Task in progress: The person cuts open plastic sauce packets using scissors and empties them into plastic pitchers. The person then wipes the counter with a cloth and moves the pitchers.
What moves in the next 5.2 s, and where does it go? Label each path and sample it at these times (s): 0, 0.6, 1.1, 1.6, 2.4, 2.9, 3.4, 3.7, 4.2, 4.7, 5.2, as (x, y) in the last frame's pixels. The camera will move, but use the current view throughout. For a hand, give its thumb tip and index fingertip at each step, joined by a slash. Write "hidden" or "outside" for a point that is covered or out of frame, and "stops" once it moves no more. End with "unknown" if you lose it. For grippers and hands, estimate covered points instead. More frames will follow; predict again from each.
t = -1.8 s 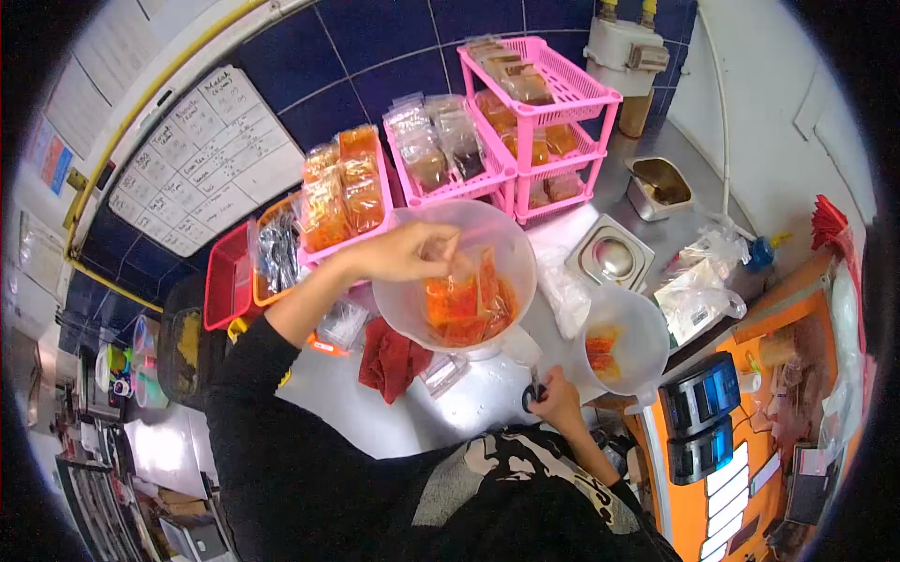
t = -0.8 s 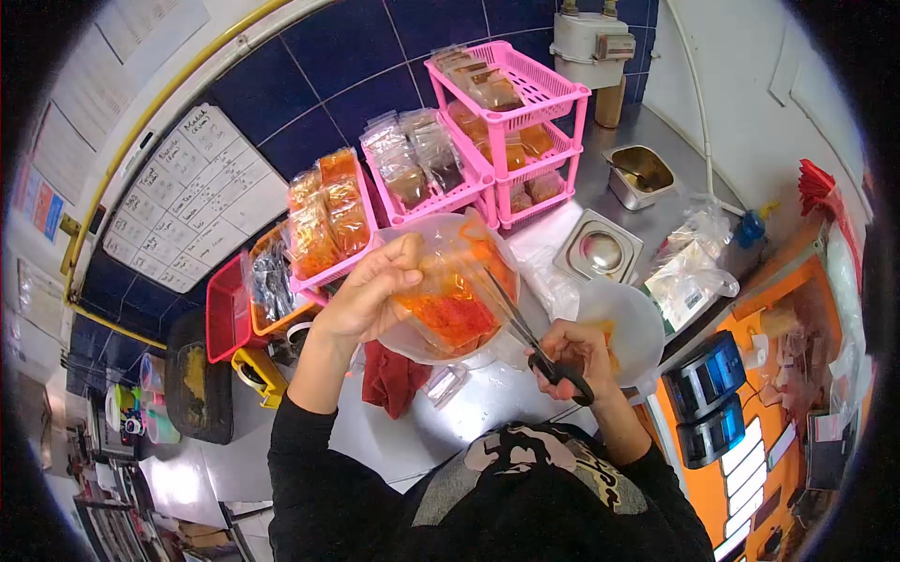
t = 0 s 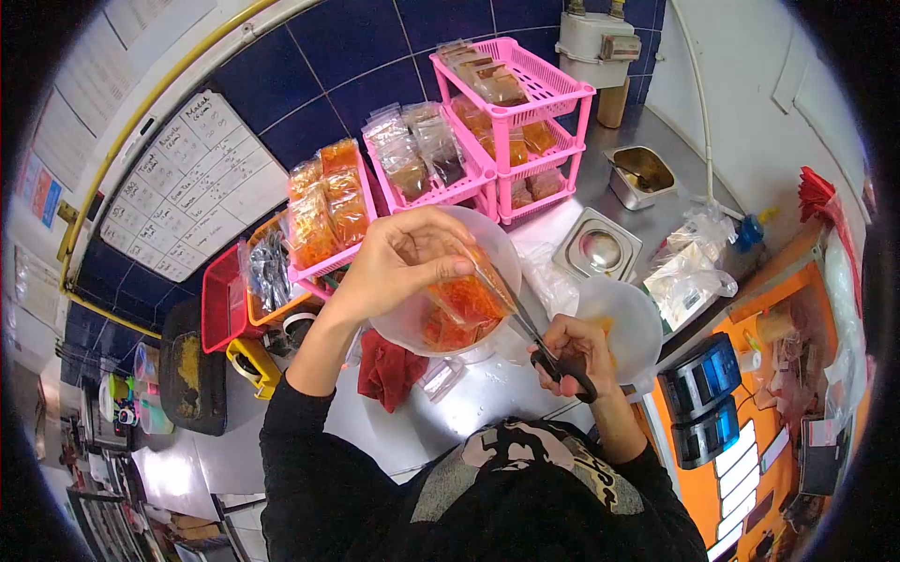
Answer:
black-handled scissors: (540, 344) (540, 342) (546, 344) (547, 345) (546, 350) (547, 359) (551, 359) (551, 362) (557, 380) (562, 389) (586, 400)
orange sauce packets: (465, 291) (474, 294) (475, 295) (482, 300) (487, 314) (493, 332) (495, 331) (498, 338) (507, 355) (518, 371) (538, 385)
left hand: (466, 265)/(467, 238) (473, 268)/(472, 241) (476, 269)/(477, 244) (478, 281)/(481, 250) (484, 307)/(497, 266) (498, 330)/(522, 291) (503, 335)/(529, 294) (504, 341)/(537, 305) (515, 364)/(538, 321) (532, 384)/(564, 335) (564, 404)/(597, 362)
right hand: (570, 390)/(540, 344) (562, 376)/(541, 340) (584, 385)/(545, 344) (586, 386)/(545, 350) (585, 391)/(551, 358) (587, 401)/(551, 363) (587, 405)/(560, 363) (584, 407)/(559, 358) (598, 426)/(585, 349) (603, 430)/(590, 352) (619, 437)/(606, 351)

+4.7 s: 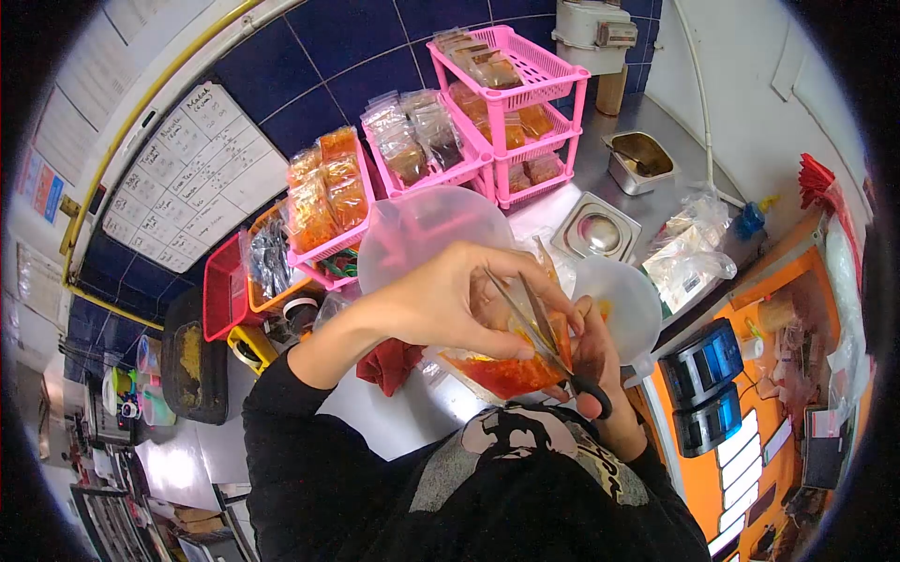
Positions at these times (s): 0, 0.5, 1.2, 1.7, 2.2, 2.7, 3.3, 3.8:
black-handled scissors: (555, 360) (580, 372) (624, 385) (619, 383) (692, 369) (713, 354) (693, 375) (703, 412)
orange sauce packets: (515, 351) (535, 365) (560, 374) (561, 382) (607, 302) (601, 322) stops
left hand: (523, 351)/(555, 302) (556, 374)/(591, 332) (605, 389)/(646, 344) (606, 402)/(647, 355) (644, 320)/(663, 291) (480, 264)/(484, 259) (503, 274)/(506, 271) (601, 314)/(603, 304)
right hand: (598, 401)/(584, 324) (614, 409)/(601, 324) (653, 422)/(641, 339) (661, 391)/(632, 330) (700, 412)/(710, 334) (715, 371)/(724, 336) (687, 363)/(716, 332) (701, 414)/(718, 398)

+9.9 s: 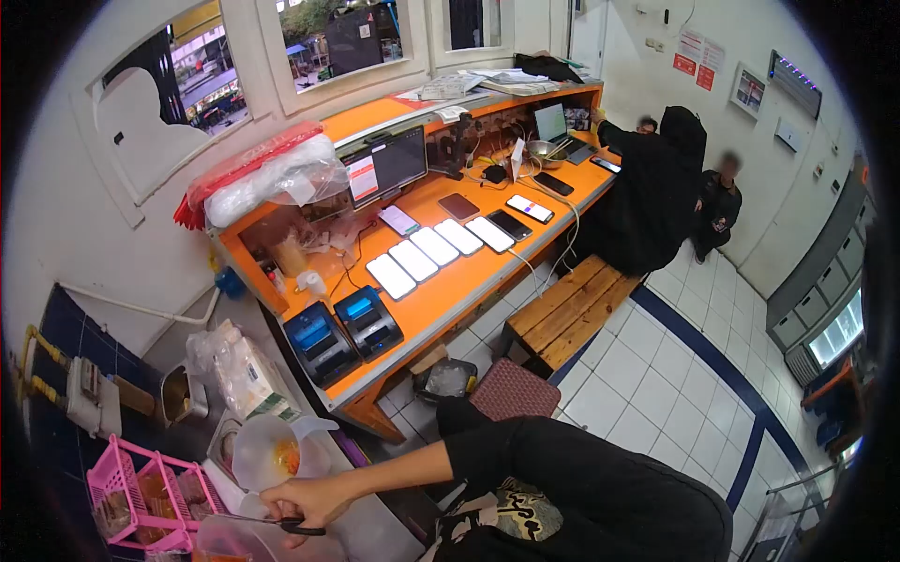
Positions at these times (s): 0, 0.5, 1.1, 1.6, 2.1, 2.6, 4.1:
black-handled scissors: (276, 523) (216, 512) (200, 519) (217, 496) (246, 466) (285, 448) (394, 492)
orange sauce packets: hidden (188, 529) (203, 499) (215, 477) (236, 446) (268, 419) (380, 461)
left hand: outside (162, 548)/(138, 530) (180, 549)/(151, 518) (189, 525)/(161, 489) (211, 495)/(184, 451) (245, 472)/(219, 422) (361, 528)/(347, 475)
right hand: (293, 542)/(285, 516) (226, 520)/(225, 504) (213, 527)/(210, 505) (237, 508)/(232, 482) (273, 462)/(267, 451) (330, 457)/(302, 431) (432, 488)/(365, 474)

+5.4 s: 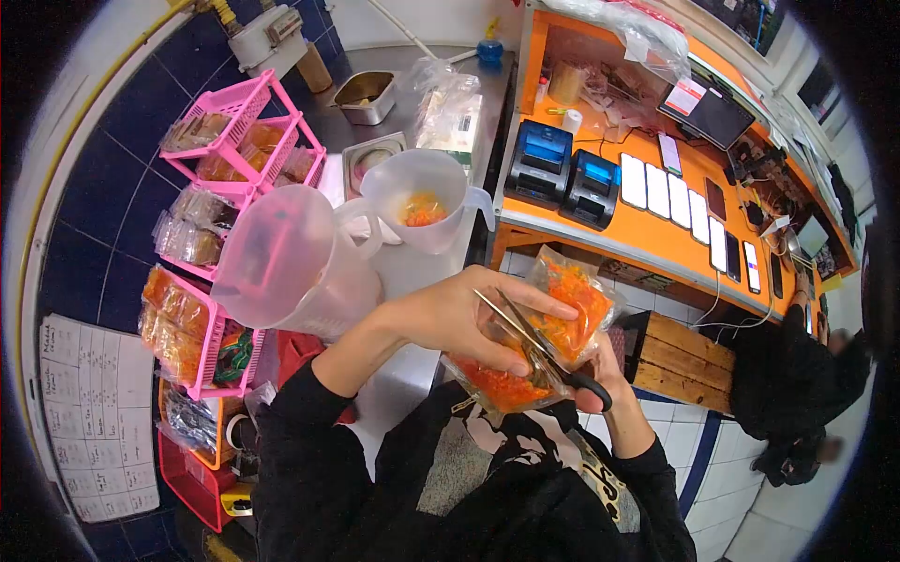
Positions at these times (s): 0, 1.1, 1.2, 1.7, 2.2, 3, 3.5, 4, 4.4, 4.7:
black-handled scissors: (546, 358) (563, 341) (546, 337) (517, 318) (500, 307) (358, 300) (312, 312) (299, 267) (322, 256) (374, 255)
orange sauce packets: (537, 337) (425, 212) stops
orange sauce packets: hidden hidden hidden hidden (327, 283) (236, 230) (239, 237) (233, 256) (250, 245) (284, 237)
left hand: (522, 375)/(571, 315) (390, 224)/(381, 196) (310, 235)/(307, 215) (341, 281)/(351, 270) (320, 284)/(320, 273) (223, 232)/(214, 221) (199, 233)/(216, 218) (193, 262)/(211, 229) (200, 251)/(222, 219) (255, 216)/(248, 192)
right hand: (574, 396)/(545, 315) (596, 353)/(560, 352) (568, 350)/(546, 350) (517, 328)/(522, 332) (502, 316)/(508, 318) (359, 338)/(368, 303) (337, 335)/(328, 327) (307, 288)/(323, 268) (332, 277)/(344, 260) (408, 281)/(401, 256)

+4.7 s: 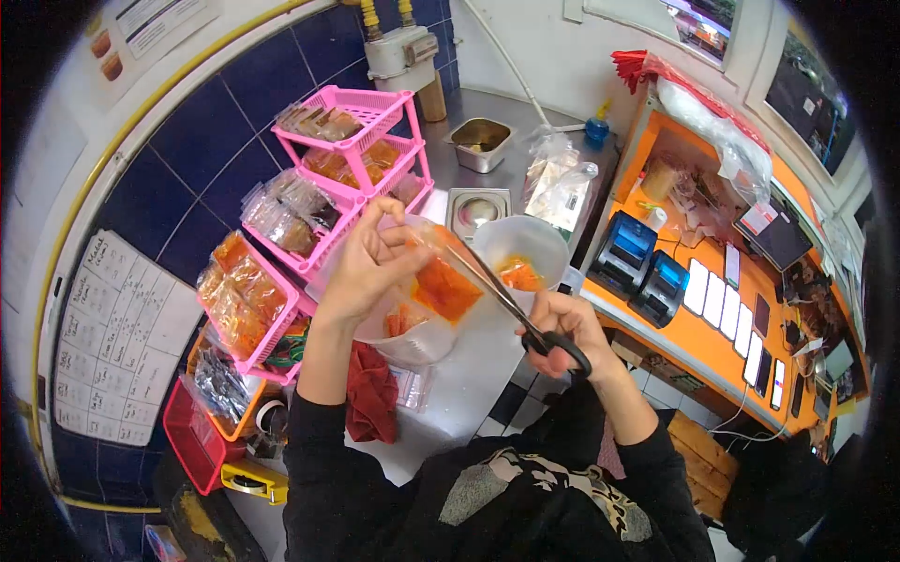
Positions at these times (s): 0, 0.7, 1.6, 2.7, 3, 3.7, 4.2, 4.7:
black-handled scissors: (526, 322) (599, 352) (605, 387) (620, 430) (620, 437) (660, 392) (624, 384) (611, 354)
orange sauce packets: (443, 278) (518, 303) (547, 336) (566, 396) (572, 417) (531, 251) (513, 253) (513, 253)
left hand: (422, 250)/(415, 222) (542, 307)/(558, 263) (567, 360)/(592, 309) (595, 425)/(630, 373) (602, 447)/(636, 397) (540, 261)/(546, 232) (423, 293)/(425, 291) (434, 302)/(436, 298)
right hand: (558, 353)/(539, 326) (637, 405)/(599, 364) (626, 436)/(606, 386) (647, 474)/(643, 397) (641, 479)/(637, 394) (674, 424)/(661, 379) (632, 397)/(626, 377) (619, 368)/(614, 359)

